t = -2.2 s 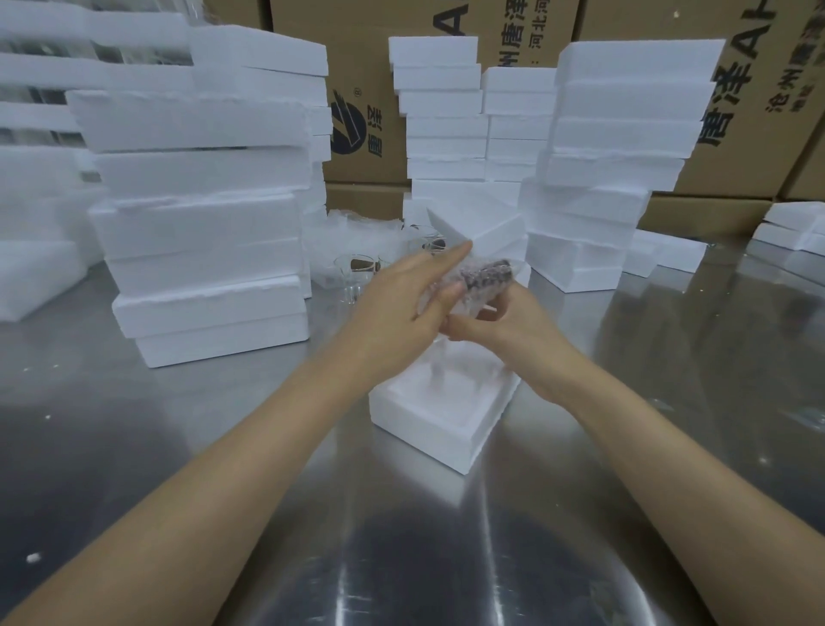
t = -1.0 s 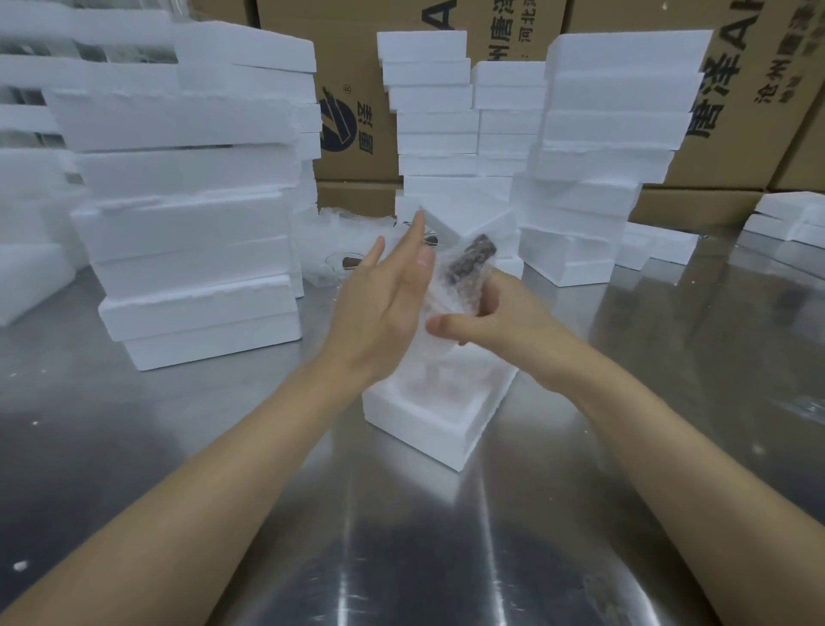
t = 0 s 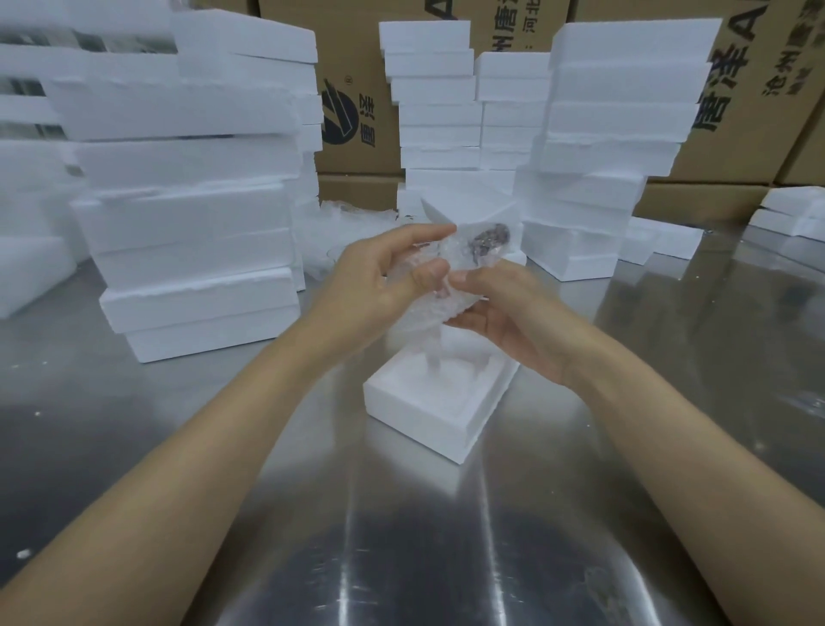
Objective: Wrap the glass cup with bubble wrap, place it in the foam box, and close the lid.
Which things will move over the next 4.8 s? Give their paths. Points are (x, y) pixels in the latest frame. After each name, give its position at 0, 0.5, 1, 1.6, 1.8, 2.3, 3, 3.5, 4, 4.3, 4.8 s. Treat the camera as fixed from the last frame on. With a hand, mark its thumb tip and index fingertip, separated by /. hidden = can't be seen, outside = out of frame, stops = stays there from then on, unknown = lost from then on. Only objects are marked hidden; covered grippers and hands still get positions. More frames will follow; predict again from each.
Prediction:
bubble-wrapped glass cup with wooden handle: (441, 275) (450, 309) (439, 315) (422, 315) (411, 311) (420, 308) (428, 301) (437, 293) (437, 293) (437, 293) hidden
white foam box base: (441, 394) (433, 394) (448, 363) (451, 352) (447, 347) (452, 349) (452, 334) stops
white foam box lid: (472, 210) (472, 210) (472, 210) (472, 210) (472, 210) (472, 210) (472, 210) (472, 210) (477, 201) (498, 204) (444, 269)
left hand: (451, 258)/(453, 225) (451, 305)/(469, 267) (435, 318)/(458, 280) (425, 329)/(447, 296) (397, 267)/(424, 264) (433, 315)/(406, 319) (430, 293)/(407, 323) (433, 302)/(420, 249) (436, 298)/(424, 250) (438, 305)/(430, 256) (349, 241)/(342, 222)
right hand: (447, 272)/(427, 268) (487, 321)/(475, 316) (502, 318)/(488, 304) (503, 310)/(499, 297) (505, 306)/(501, 296) (502, 308)/(497, 295) (530, 263)/(530, 238) (462, 245)/(487, 202) (470, 238)/(486, 220) (521, 229)/(543, 216) (519, 279)/(507, 253)

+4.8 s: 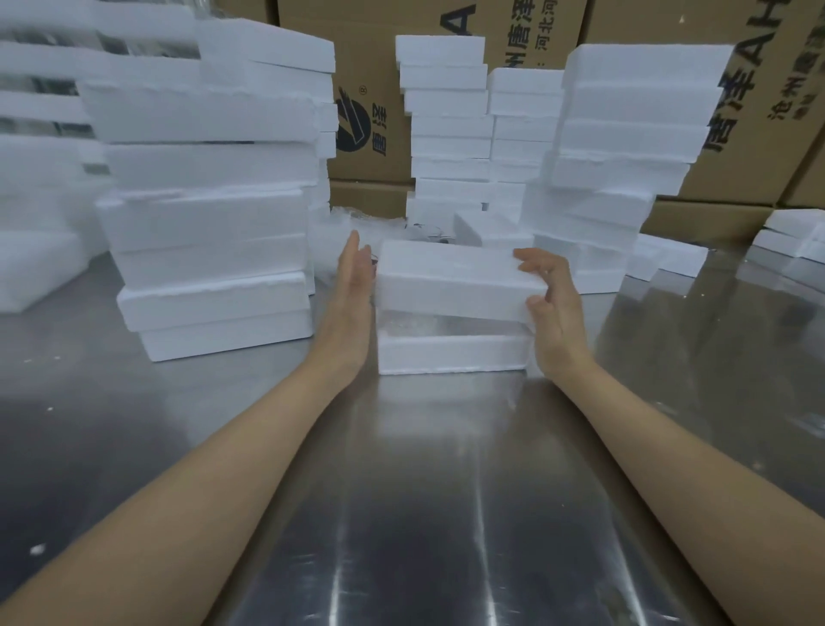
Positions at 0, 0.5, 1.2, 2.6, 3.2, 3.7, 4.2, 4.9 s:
white foam box base: (454, 352) (454, 352) (450, 356) (569, 326) (586, 330) stops
white foam box lid: (460, 280) (460, 298) (454, 302) (573, 285) (590, 287) stops
glass cup with wooden handle: (363, 271) (363, 271) (363, 271) (363, 271) (361, 275) (413, 307) (450, 314) (451, 311)
bubble wrap sheet: hidden hidden hidden hidden hidden hidden (358, 232) (383, 216)
left hand: (366, 249)/(357, 229) (421, 293)/(392, 271) (399, 347)/(391, 278) (396, 313)/(399, 323) (379, 286)/(363, 251) (414, 291)/(405, 295) (366, 255)/(365, 246) (366, 246)/(371, 218)
right hand: (531, 292)/(519, 266) (531, 302)/(512, 277) (494, 343)/(499, 283) (627, 257)/(613, 276) (470, 339)/(496, 354) (467, 312)/(473, 319) (469, 324)/(465, 292) (469, 327)/(459, 300)

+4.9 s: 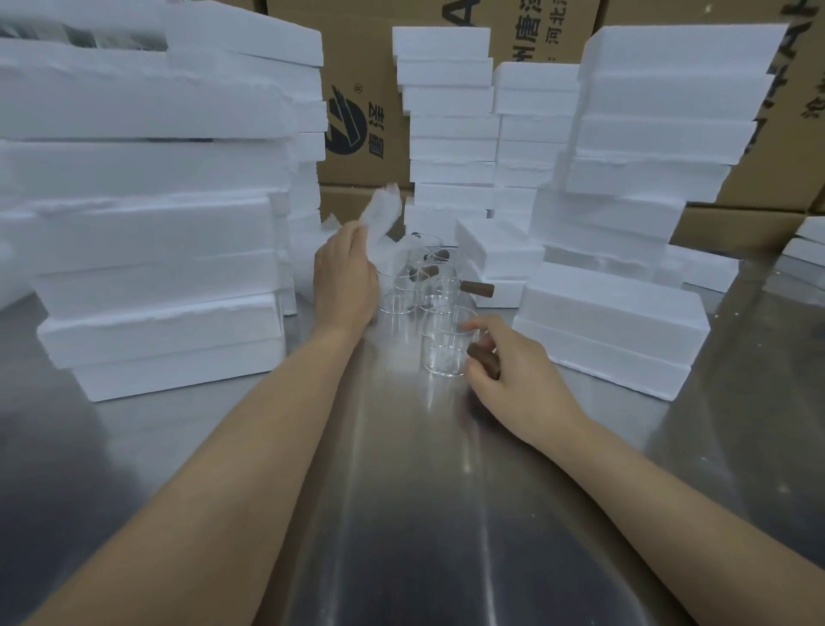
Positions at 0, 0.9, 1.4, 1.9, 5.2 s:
glass cup with wooden handle: (447, 342) (487, 322) (483, 323) (485, 319) (422, 319)
bubble wrap sheet: (374, 226) (410, 314) (408, 354) (404, 407) (459, 322)
left hand: (354, 259)/(360, 228) (363, 346)/(336, 270) unknown
right hand: (470, 358)/(459, 325) (504, 332)/(513, 322) (494, 327)/(505, 322) (497, 326)/(509, 318) (480, 320)/(460, 316)

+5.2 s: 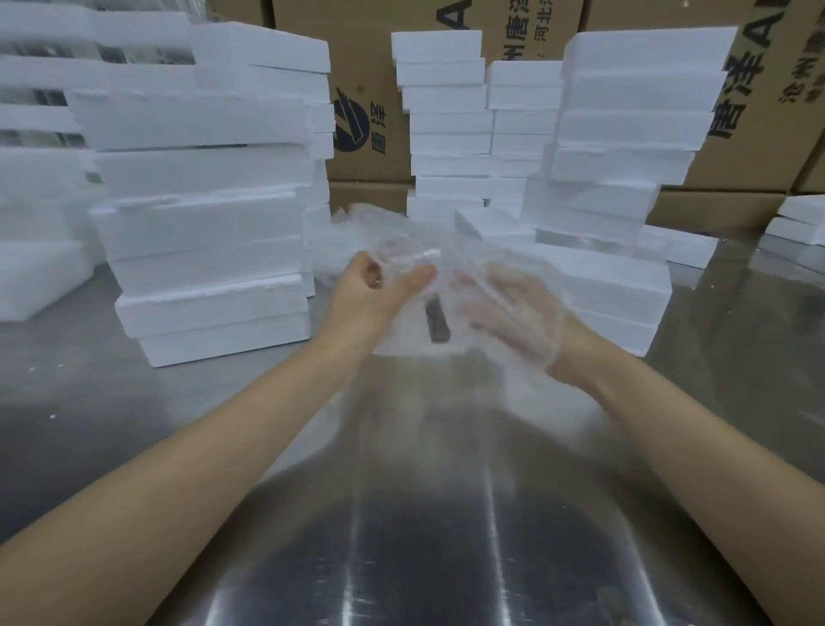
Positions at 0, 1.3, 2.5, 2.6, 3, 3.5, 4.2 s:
glass cup with wooden handle: (428, 284) (452, 316) (452, 320) (456, 325) (455, 306) (444, 309) (416, 317)
bubble wrap sheet: (458, 290) (461, 293) (446, 309) (450, 317) (455, 301) (444, 304) (418, 314)
left hand: (432, 265)/(405, 265) (473, 345)/(481, 306) (473, 357)/(469, 303) (477, 366)/(473, 302) (469, 316)/(464, 292) (436, 317)/(449, 289) (389, 293)/(389, 256)
right hand: (476, 289)/(459, 287) (475, 303)/(465, 297) (467, 317)/(483, 275) (462, 336)/(442, 307) (444, 308)/(448, 267) (456, 308)/(449, 277) (440, 289)/(425, 266)

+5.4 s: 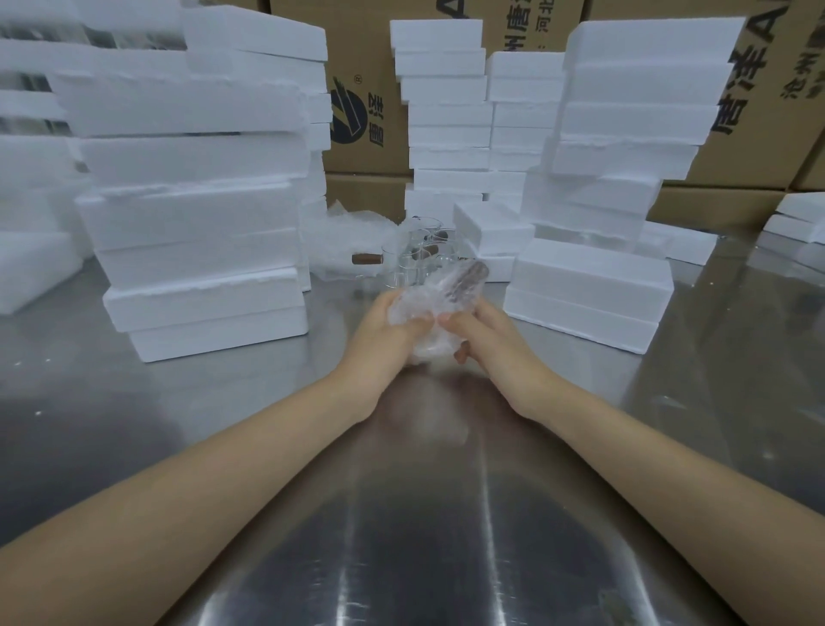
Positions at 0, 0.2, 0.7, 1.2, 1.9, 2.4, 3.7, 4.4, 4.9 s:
glass cup with wooden handle: (431, 319) (425, 324) (443, 328) (432, 332) (439, 320) (442, 318) (397, 309) (398, 307) (393, 301)
bubble wrap sheet: (432, 315) (428, 318) (448, 316) (435, 327) (441, 312) (444, 312) (400, 306) (400, 306) (395, 300)
white foam box base: (654, 41) (654, 41) (654, 41) (654, 41) (654, 41) (654, 41) (654, 41) (645, 40) (515, 75)
left hand: (432, 317)/(431, 303) (427, 321)/(431, 322) (438, 315)/(438, 316) (436, 307)/(431, 291) (435, 307)/(447, 293) (423, 309)/(441, 303) (389, 311)/(391, 320) (394, 312)/(394, 319) (387, 303)/(390, 308)
right hand: (435, 313)/(429, 314) (427, 314)/(415, 305) (455, 320)/(441, 320) (445, 312)/(449, 294) (451, 310)/(438, 283) (440, 316)/(444, 301) (490, 270)/(479, 243) (571, 70)/(603, 15) (509, 141)/(517, 101)

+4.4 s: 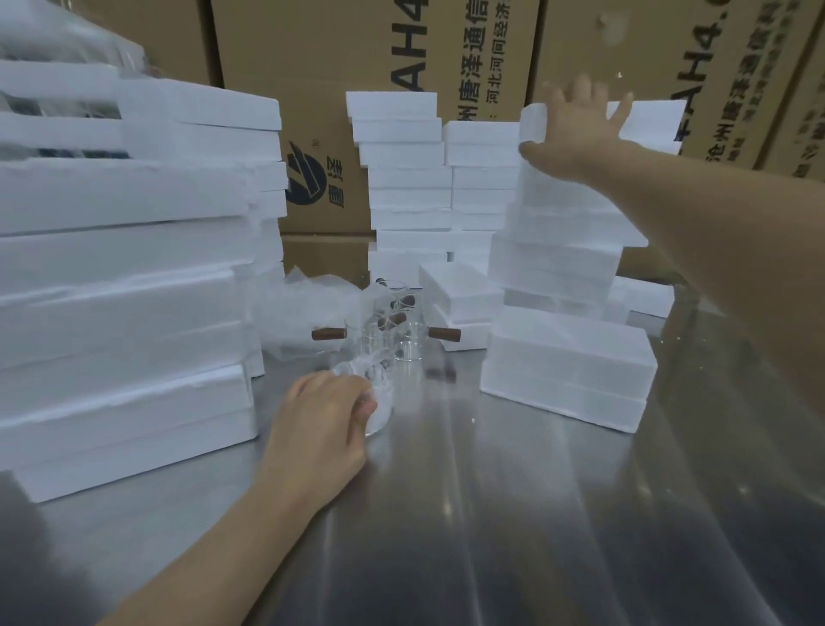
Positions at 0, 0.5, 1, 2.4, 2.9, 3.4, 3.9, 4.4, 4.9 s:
glass cup with wooden handle: (365, 398) (358, 389) (334, 367) (371, 400) (371, 407) (370, 399) stops
bubble wrap sheet: (367, 395) (361, 386) (337, 361) (375, 394) (376, 403) (372, 396) stops
white foam box base: (599, 123) (488, 177) (414, 445) (391, 456) (405, 448) (415, 441) (412, 427) (412, 429) (415, 454)
white foam box lid: (580, 165) (580, 165) (580, 165) (580, 165) (580, 165) (580, 165) (591, 155) (546, 132) (459, 341)
left hand: (360, 407)/(361, 413) (352, 394)/(355, 400) (320, 368)/(331, 370) (356, 406)/(361, 412) (370, 417)/(358, 438) (386, 471)/(353, 350) (382, 460)/(370, 370) (385, 459)/(361, 358) (376, 463)/(332, 423)
right hand: (528, 145)/(554, 96) (479, 229)/(484, 187) (424, 499)/(410, 445) (443, 453)/(436, 424) (454, 448)/(447, 423) (560, 264)/(545, 223) (581, 158)/(568, 133) (530, 198)/(554, 171) (497, 364)/(501, 350)

